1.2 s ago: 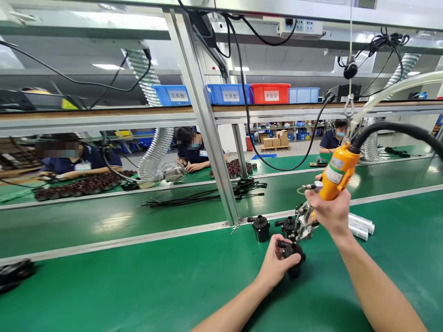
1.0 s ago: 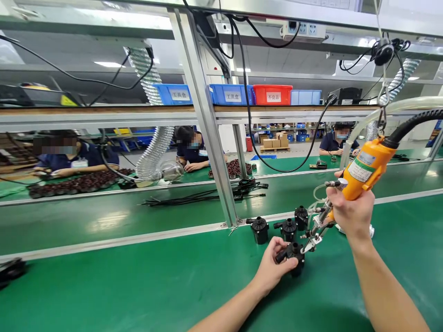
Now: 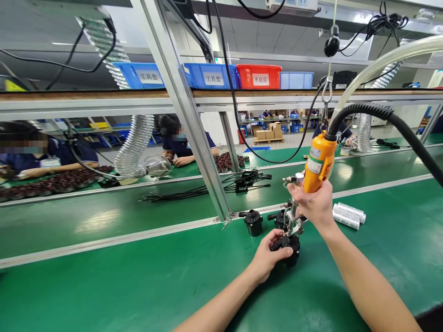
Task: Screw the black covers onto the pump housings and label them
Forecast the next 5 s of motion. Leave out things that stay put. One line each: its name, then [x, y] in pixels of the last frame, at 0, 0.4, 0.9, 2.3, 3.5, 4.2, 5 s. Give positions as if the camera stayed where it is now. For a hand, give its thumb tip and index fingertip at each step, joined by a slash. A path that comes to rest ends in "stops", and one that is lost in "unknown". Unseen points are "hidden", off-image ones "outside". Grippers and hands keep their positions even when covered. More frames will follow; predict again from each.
orange electric screwdriver: [316, 168] [339, 158] [337, 156] [328, 160] stops
black pump housing: [289, 250] [285, 248] [277, 230] stops
roll of silver labels: [346, 218] [346, 218] [346, 218] [340, 227] [351, 222] [348, 223] [349, 226]
left hand: [293, 250]/[287, 236] [289, 247]/[281, 237] [287, 254]/[289, 250] [328, 218]/[328, 209] [336, 213]/[336, 216] [335, 208]/[332, 220] [341, 214]/[335, 222]
right hand: [286, 185]/[303, 179] [304, 171]/[315, 167] [330, 174]/[332, 169] [341, 203]/[347, 212] [345, 213]/[343, 212] [343, 209]/[343, 210] [344, 210]/[341, 187]

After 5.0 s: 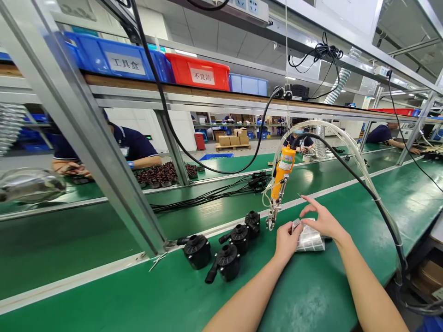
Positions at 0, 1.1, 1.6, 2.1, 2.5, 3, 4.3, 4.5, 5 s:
black pump housing: [228, 262] [228, 262] [228, 262] [228, 262] [228, 262] [228, 262] [225, 273] [227, 273] [225, 296]
roll of silver labels: [309, 238] [309, 238] [309, 239] [308, 236] [310, 240] [310, 240] [306, 252] stops
left hand: [303, 225]/[297, 235] [299, 221]/[299, 227] [304, 224]/[299, 221] [300, 221]/[299, 220] [303, 225]/[302, 224] [302, 225]/[302, 221] [226, 267]/[236, 234] [229, 263]/[234, 242] [233, 263]/[228, 248]

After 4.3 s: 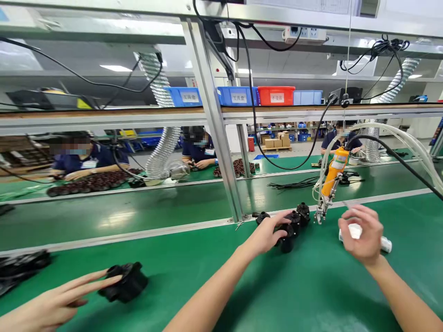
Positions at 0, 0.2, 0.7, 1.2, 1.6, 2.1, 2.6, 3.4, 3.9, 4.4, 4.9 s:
black pump housing: [285, 238] [285, 239] [286, 255] [286, 255] [285, 255] [290, 256] [287, 279] stops
black pump housing: [293, 222] [293, 222] [293, 222] [293, 222] [293, 222] [293, 222] [293, 223] [290, 238] [290, 237] [287, 244] [289, 240]
black pump housing: [303, 214] [303, 214] [303, 214] [303, 214] [303, 214] [303, 214] [303, 214] [303, 214] [303, 214] [303, 214] [298, 223]
left hand: [287, 233]/[293, 211] [288, 232]/[291, 218] [290, 233]/[285, 223] [289, 233]/[285, 223] [288, 235]/[286, 224] [289, 238]/[288, 225] [294, 221]/[298, 201] [289, 220]/[289, 205] [288, 219]/[290, 205] [297, 217]/[295, 196] [300, 211]/[300, 198]

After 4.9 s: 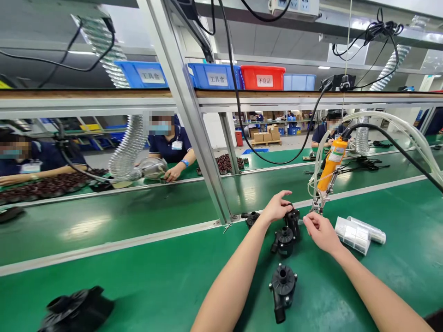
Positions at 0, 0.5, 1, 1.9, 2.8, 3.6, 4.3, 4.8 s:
black pump housing: [283, 286] [283, 286] [283, 286] [274, 238] [277, 243] hidden hidden hidden
black pump housing: [284, 241] [284, 241] [284, 241] [283, 223] [283, 215] stops
black pump housing: [293, 221] [294, 226] [294, 226] [294, 211] [291, 206] stops
black pump housing: [253, 219] [253, 219] [253, 219] [259, 224] [265, 226] [266, 237] stops
left hand: [294, 209]/[294, 195] [296, 211]/[294, 198] [296, 211]/[295, 199] [261, 221]/[254, 213] [262, 220]/[264, 207] [262, 226]/[264, 218] [265, 228]/[266, 217] [267, 228]/[268, 218]
right hand: [304, 219]/[307, 228] [298, 223]/[301, 230] [299, 225]/[303, 215] [276, 246]/[292, 212] [288, 228]/[288, 236] [275, 231]/[278, 239] [272, 235]/[276, 244] [275, 233]/[280, 241]

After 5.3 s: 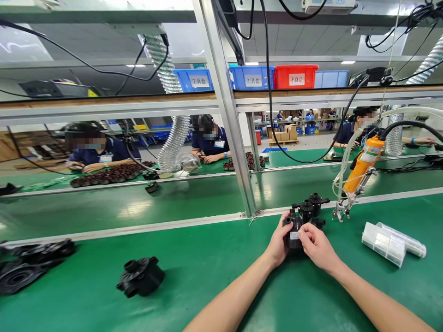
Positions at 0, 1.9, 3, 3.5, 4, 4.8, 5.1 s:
orange electric screwdriver: [363, 165] [361, 169] [362, 152] [368, 149] [362, 152] [340, 158] [340, 161]
black pump housing: [141, 277] hidden [311, 236] [309, 232] [312, 234] stops
right hand: [298, 232]/[302, 240] [363, 174]/[348, 171] [326, 175]/[338, 156] [329, 169]/[340, 157] [331, 171]/[340, 156] [311, 178]/[328, 172] [309, 182]/[325, 173]

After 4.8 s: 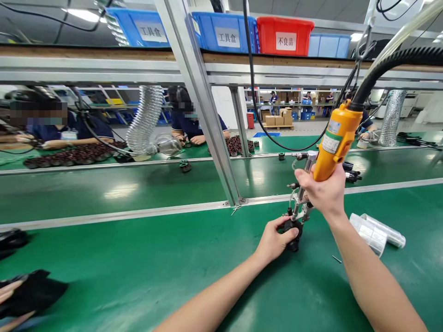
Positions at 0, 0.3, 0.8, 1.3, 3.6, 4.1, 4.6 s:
orange electric screwdriver: [332, 148] [330, 152] [390, 145] [357, 148] [407, 137] [375, 134] [362, 144]
black pump housing: [292, 234] [292, 234] [292, 234] [292, 233] [274, 211] stops
black pump housing: [37, 293] [37, 293] [37, 293] [37, 293] hidden hidden [304, 251]
right hand: [296, 170]/[316, 163] [293, 174]/[314, 165] [334, 161]/[354, 147] [311, 165]/[329, 155] [356, 149]/[370, 144] [335, 157]/[352, 137] [323, 172]/[336, 155]

